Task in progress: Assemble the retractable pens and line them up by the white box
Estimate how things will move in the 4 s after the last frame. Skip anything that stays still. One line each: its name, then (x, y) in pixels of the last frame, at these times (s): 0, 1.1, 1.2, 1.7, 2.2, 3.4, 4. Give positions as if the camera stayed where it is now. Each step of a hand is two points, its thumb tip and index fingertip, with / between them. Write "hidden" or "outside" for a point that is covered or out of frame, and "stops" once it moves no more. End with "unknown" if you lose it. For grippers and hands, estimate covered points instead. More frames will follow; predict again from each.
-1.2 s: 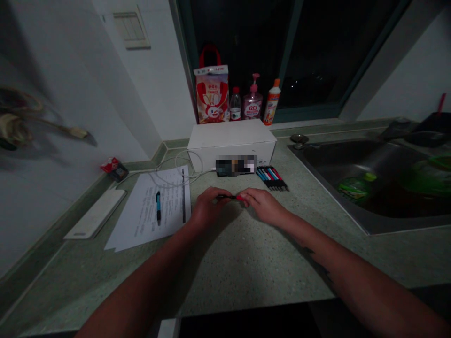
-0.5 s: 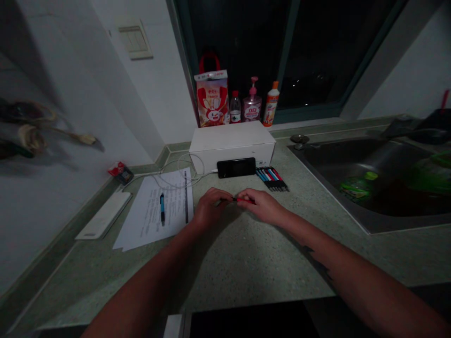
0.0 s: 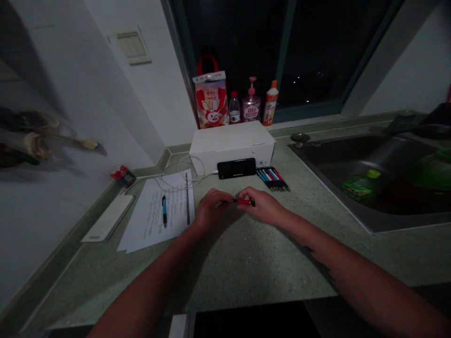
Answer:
red retractable pen: (240, 201) (239, 200) (239, 200) (240, 198) (240, 193) (246, 186) (274, 176)
left hand: (230, 200)/(233, 204) (230, 199)/(231, 200) (230, 199)/(231, 200) (229, 199)/(231, 196) (225, 199)/(228, 197) (247, 210)/(245, 210) (169, 214)/(167, 211)
right hand: (239, 204)/(239, 203) (241, 203)/(239, 201) (241, 202)/(240, 201) (243, 200)/(241, 200) (245, 193)/(245, 192) (245, 188)/(242, 174) (270, 175)/(270, 173)

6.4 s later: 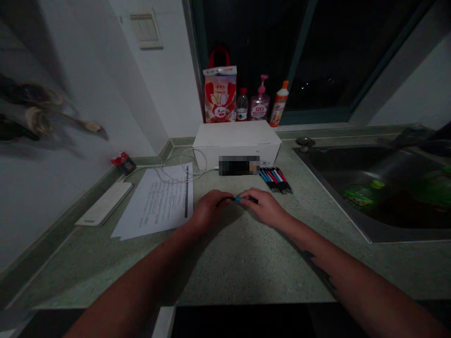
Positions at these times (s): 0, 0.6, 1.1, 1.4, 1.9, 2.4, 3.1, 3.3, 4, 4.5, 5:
blue retractable pen (barrel): (243, 199) (251, 192) (257, 185) (248, 193) (248, 188) (242, 200) (238, 202) stops
black pen grip section: (229, 199) (230, 195) (237, 215) (237, 220) (237, 220) (237, 220) (237, 220) (232, 210) (223, 203) (225, 204) (227, 205)
thin white ink refill: hidden (239, 192) (252, 216) (251, 219) (251, 219) (251, 219) (251, 219) (238, 212) (236, 205) (237, 212) (236, 214)
left hand: (228, 200)/(232, 199) (226, 194)/(227, 203) (235, 216)/(235, 215) (237, 203)/(239, 201) (231, 199)/(233, 201) (231, 207)/(235, 205) (238, 224)/(239, 221) (232, 215)/(235, 216) (223, 204)/(226, 203) (218, 205)/(222, 205) (234, 209)/(233, 206)
right hand: (241, 200)/(238, 201) (250, 190)/(247, 190) (252, 185)/(249, 183) (241, 198)/(234, 197) (246, 190)/(241, 186) (242, 201)/(240, 197) (244, 202)/(244, 204) (243, 211)/(242, 211) (249, 202)/(247, 205) (248, 209)/(246, 211) (239, 209)/(237, 208)

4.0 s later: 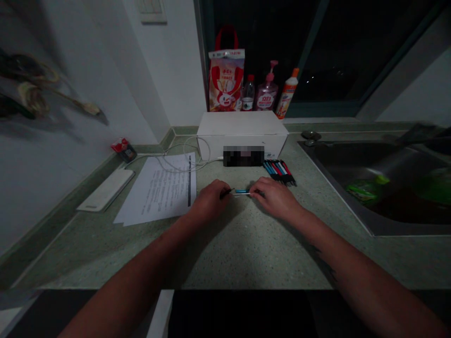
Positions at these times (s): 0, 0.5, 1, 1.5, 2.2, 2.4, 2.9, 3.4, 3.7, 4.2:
black pen grip section: (227, 192) (229, 194) (232, 195) (240, 190) (243, 192) (242, 192) (245, 212) (247, 198) (242, 195) (243, 189)
thin white ink refill: (241, 194) (243, 201) stops
left hand: (227, 194)/(230, 193) (221, 195)/(225, 195) (238, 199)/(237, 196) (232, 192)/(235, 195) (235, 193)/(237, 195) (235, 194)/(237, 196) (214, 192)/(219, 193) (226, 191)/(227, 191) (235, 195)/(235, 195) (239, 195)/(236, 195)
right hand: (253, 193)/(251, 195) (252, 199)/(250, 201) (243, 199)/(241, 198) (246, 191)/(244, 196) (243, 194)/(240, 190) (245, 193)/(241, 193) (242, 217)/(237, 211) (244, 204)/(243, 201) (244, 199)/(244, 197) (247, 191)/(243, 193)

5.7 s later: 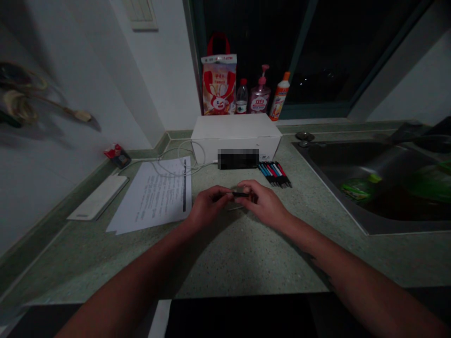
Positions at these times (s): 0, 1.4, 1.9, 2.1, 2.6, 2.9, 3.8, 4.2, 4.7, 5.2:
blue retractable pen (barrel): (240, 194) (240, 194) (240, 194) (240, 194) (241, 194) (242, 195) (251, 186) (256, 183) (252, 188) (250, 186)
black pen grip section: (240, 194) (245, 222) stops
thin white ink refill: (236, 208) (237, 206) (236, 204) (236, 204) (238, 203) (238, 203) (241, 203) (238, 197) (236, 187) (240, 180)
left hand: (232, 197)/(232, 197) (226, 205)/(228, 203) (224, 204)/(226, 208) (225, 205)/(227, 208) (228, 201)/(230, 201) (225, 198)/(228, 201) (230, 202)/(231, 200) (223, 196)/(225, 199) (223, 190)/(228, 190) (234, 199)/(236, 186)
right hand: (239, 197)/(239, 193) (249, 204)/(247, 208) (248, 203)/(247, 206) (247, 204)/(246, 206) (243, 198)/(241, 196) (246, 196)/(244, 195) (249, 190)/(247, 186) (253, 185)/(252, 183) (250, 190)/(248, 188) (249, 190)/(242, 181)

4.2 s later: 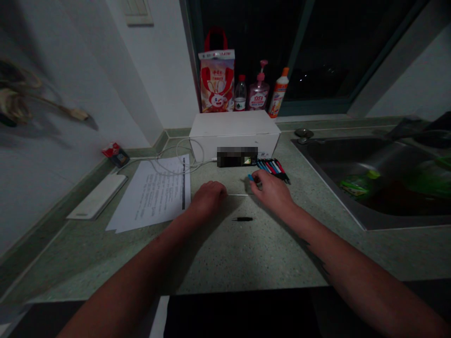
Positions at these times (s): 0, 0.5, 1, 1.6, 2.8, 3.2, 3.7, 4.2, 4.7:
blue retractable pen (barrel): (254, 180) (250, 185) (248, 183) (249, 181) (242, 192) stops
black pen grip section: (245, 219) (245, 219) (245, 219) (227, 188) (228, 192) stops
thin white ink refill: (237, 194) (235, 184) (238, 177) (241, 180) hidden hidden hidden hidden hidden
left hand: (222, 193)/(224, 197) (222, 187)/(227, 187) (233, 196)/(235, 184) (226, 191)/(231, 188) (228, 193)/(232, 193) (228, 193)/(231, 196) (228, 191)/(228, 189) stops
right hand: (252, 182)/(251, 180) (249, 187)/(247, 185) (247, 188)/(241, 178) (252, 185)/(241, 180) (239, 195)/(236, 193) (238, 197)/(235, 192) (240, 195)/(238, 192) stops

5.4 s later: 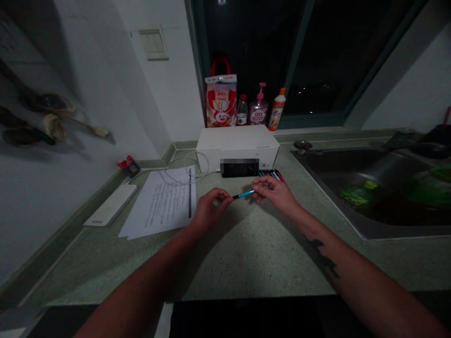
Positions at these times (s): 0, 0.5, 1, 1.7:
blue retractable pen (barrel): (247, 193) (248, 199) (274, 172) hidden
black pen grip section: (235, 197) (249, 215) hidden hidden
left hand: (231, 200)/(228, 200) (251, 223)/(247, 224) (243, 216)/(245, 207) (239, 216)/(245, 212)
right hand: (251, 187)/(252, 185) (246, 188)/(248, 182) (268, 173)/(267, 163) (264, 180)/(276, 171)

